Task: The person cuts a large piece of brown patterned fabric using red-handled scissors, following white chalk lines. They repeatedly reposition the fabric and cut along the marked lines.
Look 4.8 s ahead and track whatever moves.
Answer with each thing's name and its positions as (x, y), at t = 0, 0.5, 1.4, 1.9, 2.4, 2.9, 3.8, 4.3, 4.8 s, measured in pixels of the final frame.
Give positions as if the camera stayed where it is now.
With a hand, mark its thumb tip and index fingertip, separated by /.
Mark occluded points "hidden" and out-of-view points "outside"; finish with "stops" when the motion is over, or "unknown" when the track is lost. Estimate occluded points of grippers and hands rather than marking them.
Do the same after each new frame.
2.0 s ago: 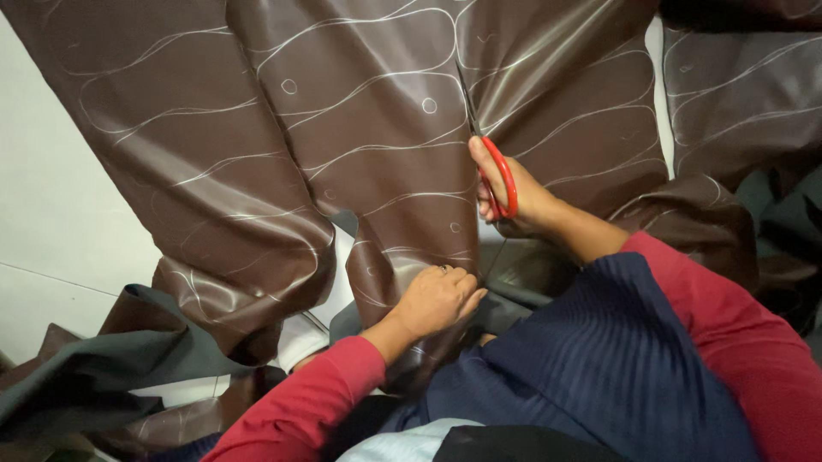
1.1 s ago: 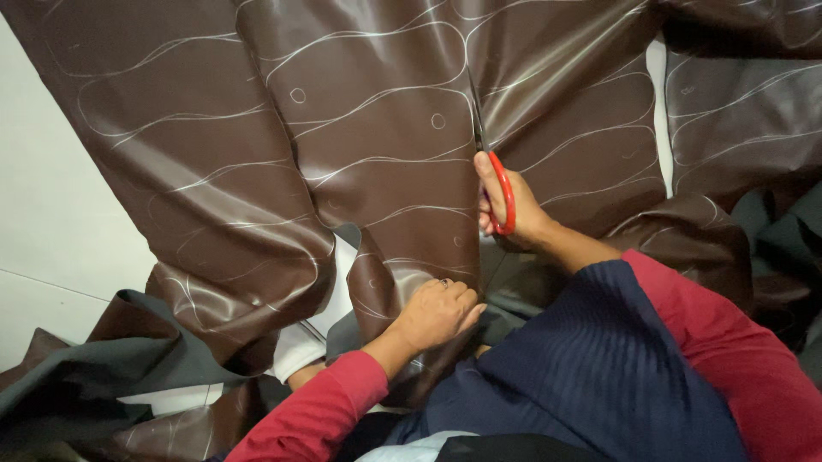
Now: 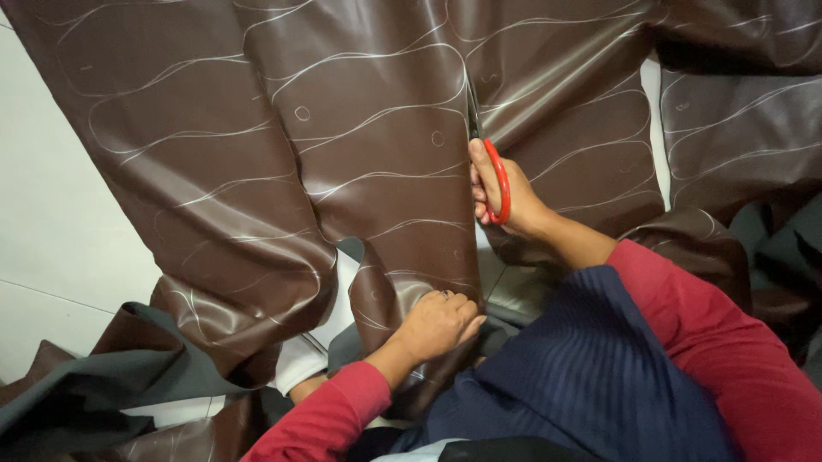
red-handled scissors: (482, 144) (504, 135) (485, 108) (493, 110) (468, 70) (470, 77) (470, 80) (464, 32) (454, 15)
large brown chalk-marked fabric: (402, 167) (406, 159) (405, 138) (403, 134) (403, 125) (404, 127) (403, 122) (406, 116) (405, 115)
left hand: (482, 320)/(465, 317) (459, 161)/(436, 166) (463, 130)/(450, 139) (446, 130)/(433, 144) (457, 130)/(444, 141) (455, 139)/(442, 150) (453, 139)/(440, 151) (456, 138)/(443, 152) (450, 146)/(436, 160)
right hand: (478, 142)/(474, 183) (499, 134)/(508, 174) (486, 102)/(484, 149) (483, 112)/(494, 150) (469, 59)/(462, 112) (471, 67)/(466, 124) (463, 78)/(467, 127) (461, 26)/(465, 83) (454, 3)/(449, 65)

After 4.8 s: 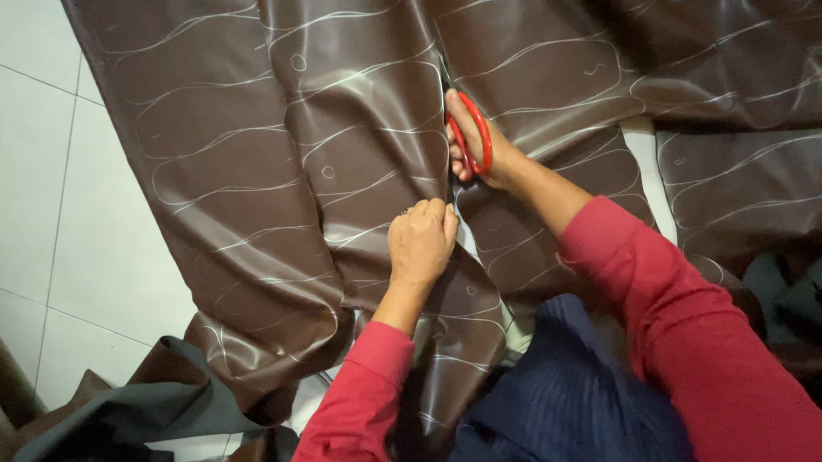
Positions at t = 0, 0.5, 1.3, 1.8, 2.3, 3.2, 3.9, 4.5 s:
red-handled scissors: (455, 100) (447, 106) (441, 103) (443, 104) (447, 74) (479, 129) (636, 209) (568, 149)
large brown chalk-marked fabric: (414, 180) (409, 182) (407, 182) (405, 183) (401, 176) (425, 173) (462, 128) (497, 44)
left hand: (453, 206)/(441, 218) (440, 214)/(428, 227) (431, 218)/(421, 229) (423, 220)/(412, 233) (421, 219)/(411, 233) (464, 332)/(447, 280) (522, 209)/(531, 163) (322, 232)/(275, 200)
right hand: (454, 92)/(452, 138) (448, 88)/(439, 137) (439, 92)/(436, 141) (442, 96)/(447, 145) (443, 67)/(450, 116) (475, 130)/(487, 166) (614, 235)/(616, 239) (545, 169)/(589, 145)

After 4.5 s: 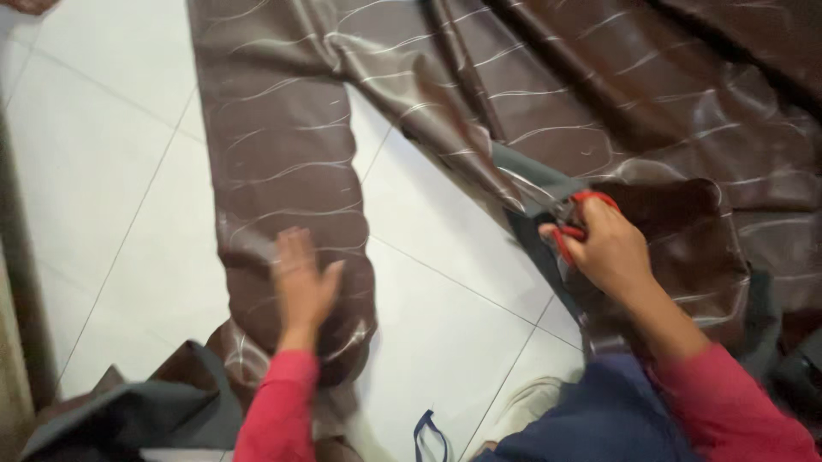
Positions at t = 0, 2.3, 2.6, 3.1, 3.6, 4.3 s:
red-handled scissors: (568, 216) hidden (665, 178) (791, 152) (543, 353) (546, 225)
large brown chalk-marked fabric: (514, 128) (568, 98) (561, 99) (564, 81) (521, 66) (521, 66)
left hand: (345, 268)/(311, 234) (549, 179)/(513, 134) (526, 186)/(484, 147) (603, 187)/(577, 132) (176, 393)/(222, 348) unknown

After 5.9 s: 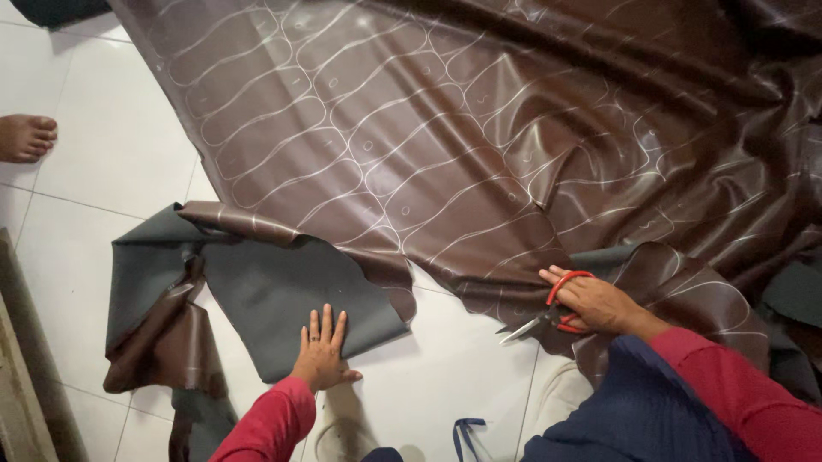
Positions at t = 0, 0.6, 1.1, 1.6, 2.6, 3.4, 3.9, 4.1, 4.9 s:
red-handled scissors: (548, 313) (545, 313) (562, 290) (485, 347) (420, 303) (422, 299) (425, 283) (422, 273) (422, 272)
large brown chalk-marked fabric: (475, 173) (456, 182) (450, 204) (461, 209) (458, 237) stops
left hand: (360, 377)/(341, 312) (309, 378)/(308, 375) (329, 335)/(321, 336) (415, 298)/(396, 291) (389, 305)/(394, 315) (377, 306)/(380, 318) (377, 306)/(382, 319) (377, 307)/(381, 320) (368, 309)/(376, 319)
right hand: (563, 321)/(544, 289) (559, 320)/(542, 285) (572, 298)/(563, 274) (472, 355)/(487, 364) (416, 295)/(413, 322) (418, 297)/(418, 324) (419, 284)/(425, 310) (417, 274)/(426, 300) (415, 274)/(430, 302)

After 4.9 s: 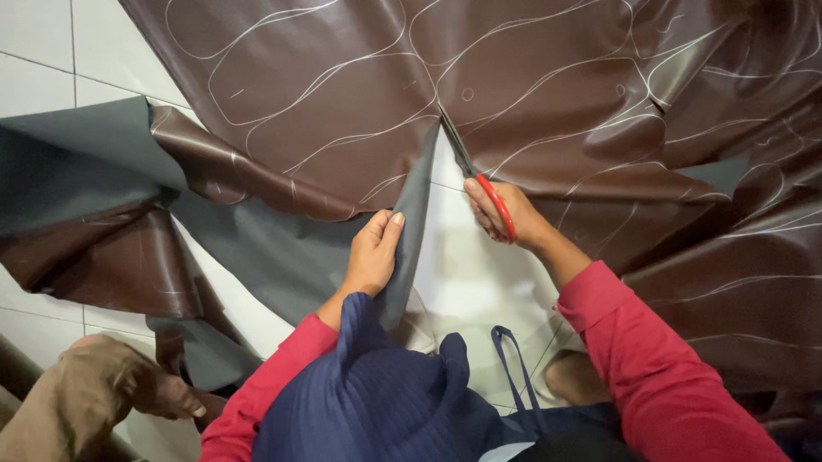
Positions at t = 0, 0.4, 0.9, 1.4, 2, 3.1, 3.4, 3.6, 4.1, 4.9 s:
red-handled scissors: (477, 177) (461, 154) (461, 154) (459, 131) (462, 123) (448, 101) (420, 79) (418, 86) (417, 76) (431, 48)
large brown chalk-marked fabric: (506, 122) (507, 120) (506, 118) (507, 113) (505, 108) (500, 93) (498, 88) (499, 89) (498, 85) (506, 74)
left hand: (400, 217)/(406, 227) (404, 222)/(403, 239) (399, 224)/(403, 238) (396, 226)/(399, 241) (386, 228)/(391, 241) (375, 233)/(382, 246) (371, 237)/(380, 249) (366, 237)/(376, 248) (358, 237)/(366, 252) (350, 240)/(359, 254)
right hand: (469, 179)/(483, 215) (455, 157)/(460, 191) (454, 155)/(457, 192) (451, 131)/(460, 170) (455, 124)/(468, 163) (439, 102)/(456, 142) (418, 71)/(418, 119) (418, 71)/(410, 116) (414, 62)/(411, 112) (423, 44)/(444, 94)

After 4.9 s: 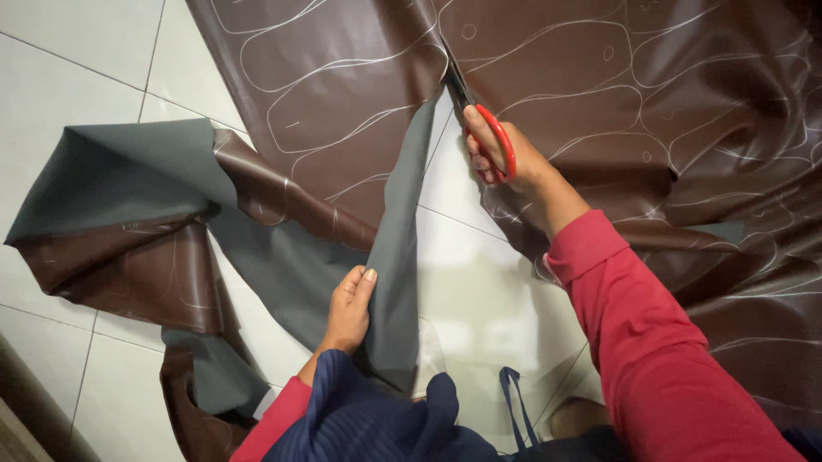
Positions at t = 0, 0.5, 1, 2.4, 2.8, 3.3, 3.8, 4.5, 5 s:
red-handled scissors: (474, 110) (460, 92) (458, 83) (469, 52) (466, 46) (455, 20) (435, 7) (439, 3) outside
large brown chalk-marked fabric: (533, 139) (534, 132) (534, 132) (559, 102) (562, 99) (562, 87) (556, 87) (560, 90) (567, 74)
left hand: (372, 272)/(378, 286) (372, 274)/(381, 286) (368, 276)/(376, 286) (356, 268)/(366, 278) (358, 272)/(365, 284) (363, 276)/(362, 294) (360, 282)/(363, 297) (354, 285)/(360, 298) (354, 286)/(355, 303)
right hand: (467, 107)/(479, 150) (455, 86)/(460, 134) (452, 75)/(455, 127) (458, 54)/(477, 101) (455, 46)/(477, 94) (445, 19)/(468, 73) outside/(435, 59) outside/(439, 53) outside/(441, 26)

